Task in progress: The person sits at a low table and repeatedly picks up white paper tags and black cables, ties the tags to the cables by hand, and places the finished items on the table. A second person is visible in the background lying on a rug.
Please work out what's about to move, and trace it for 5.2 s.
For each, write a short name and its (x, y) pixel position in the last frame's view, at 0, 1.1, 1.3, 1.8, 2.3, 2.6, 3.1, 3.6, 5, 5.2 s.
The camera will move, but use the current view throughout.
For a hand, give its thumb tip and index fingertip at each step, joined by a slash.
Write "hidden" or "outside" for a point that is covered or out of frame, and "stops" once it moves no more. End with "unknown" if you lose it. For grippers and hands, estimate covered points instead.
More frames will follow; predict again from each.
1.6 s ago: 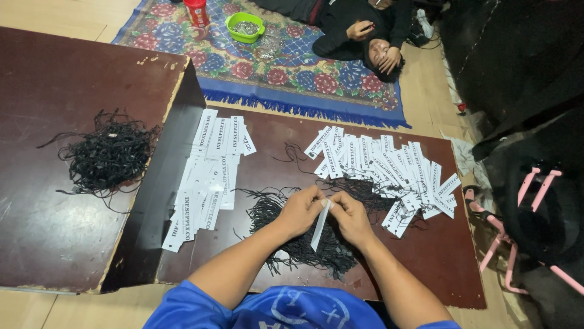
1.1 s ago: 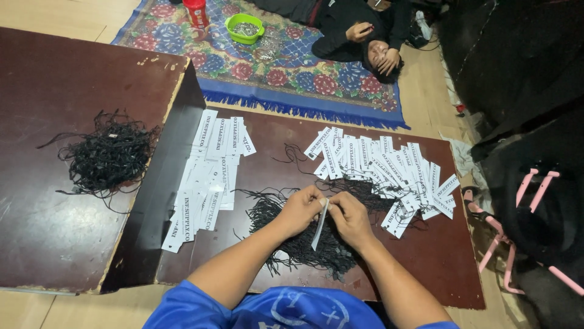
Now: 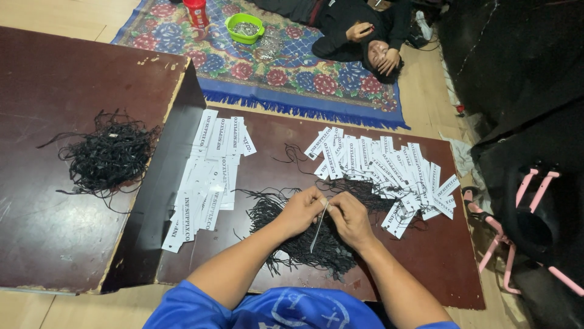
white paper tag: (318, 227) (318, 227) (317, 227) (319, 228) (318, 228) (318, 222) (317, 208) (325, 191) (339, 174) (336, 174)
left hand: (324, 200)/(324, 205) (324, 200)/(324, 209) (324, 201)/(324, 207) (325, 199)/(325, 206) (323, 200)/(323, 205) (322, 198)/(322, 203) (308, 184)/(305, 186) (326, 212)/(328, 206) (316, 195)/(314, 191) (318, 199)/(319, 193)
right hand: (328, 204)/(328, 209) (328, 204)/(328, 211) (328, 204)/(328, 209) (327, 205)/(324, 197) (326, 207)/(323, 200) (331, 204)/(331, 199) (335, 204)/(335, 205) (340, 196)/(338, 200) (344, 196)/(349, 188) (345, 196)/(349, 181)

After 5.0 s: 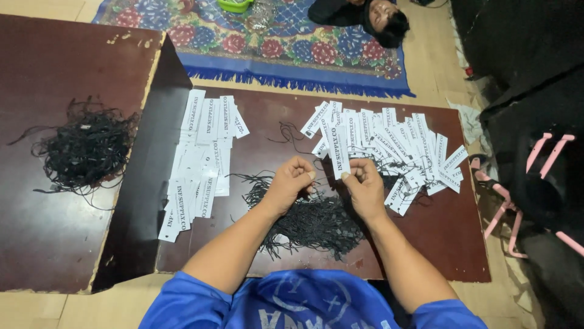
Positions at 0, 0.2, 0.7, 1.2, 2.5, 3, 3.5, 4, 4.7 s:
white paper tag: (339, 152) (335, 153) (335, 153) (386, 134) (391, 144) stops
black string: (327, 179) (328, 178) (331, 183) (377, 176) (383, 174) hidden hidden hidden hidden
left hand: (315, 175)/(312, 172) (317, 180)/(318, 173) (320, 189)/(319, 188) (320, 189)/(320, 187) (314, 179)/(318, 178) (314, 178)/(319, 178) (304, 172)/(310, 168) (316, 180)/(319, 178) (315, 182)/(317, 179)
right hand: (344, 175)/(349, 165) (345, 175)/(349, 159) (349, 172)/(345, 164) (387, 158)/(386, 150) (403, 158)/(399, 153) (351, 174)/(348, 170) (326, 190)/(325, 190) (324, 195)/(333, 197) (325, 194)/(332, 196)

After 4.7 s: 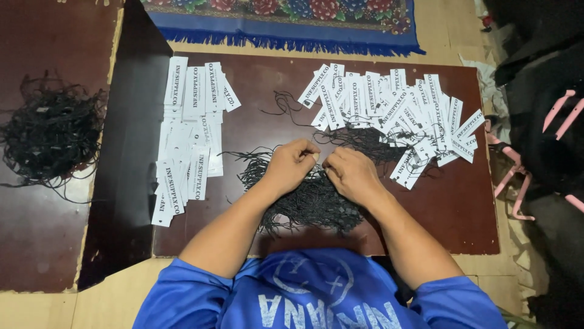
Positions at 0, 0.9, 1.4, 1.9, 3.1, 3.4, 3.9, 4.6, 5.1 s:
black string: (320, 162) (325, 162) (320, 165) (319, 163) (327, 151) (324, 163) (325, 145) (327, 164) (326, 164)
left hand: (316, 158)/(318, 155) (316, 160)/(319, 155) (315, 161)/(318, 155) (314, 159)/(318, 155) (309, 154)/(308, 152) (322, 162)/(317, 163) (306, 148)/(304, 147) (325, 169)/(323, 168) (323, 161)/(320, 164)
right hand: (327, 169)/(335, 171) (335, 164)/(335, 163) (325, 171)/(333, 172) (324, 171)/(334, 171) (349, 148)/(346, 145) (323, 164)/(321, 157) (349, 145)/(345, 151) (325, 169)/(324, 148) (330, 162)/(330, 167)

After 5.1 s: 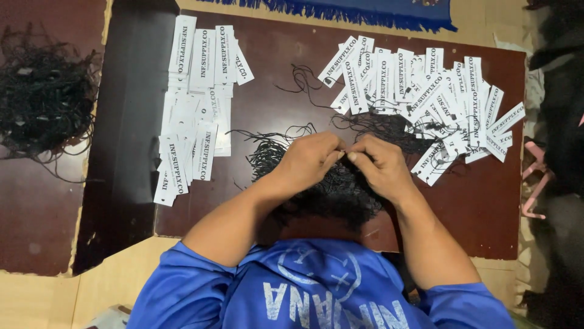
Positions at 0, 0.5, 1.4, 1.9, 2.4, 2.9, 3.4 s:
black string: (346, 153) (349, 154) (351, 150) (347, 156) (359, 159) (346, 152) (351, 150)
left hand: (342, 150)/(339, 153) (345, 155)/(350, 149) (343, 151)/(346, 151) (345, 149)/(353, 153) (351, 159)/(370, 142) (342, 148)/(351, 133) (346, 152)/(341, 157)
right hand: (351, 151)/(349, 156) (349, 160)/(341, 146) (361, 148)/(352, 151) (355, 156)/(349, 161) (352, 158)/(350, 149) (351, 153)/(348, 162) (357, 148)/(352, 153)

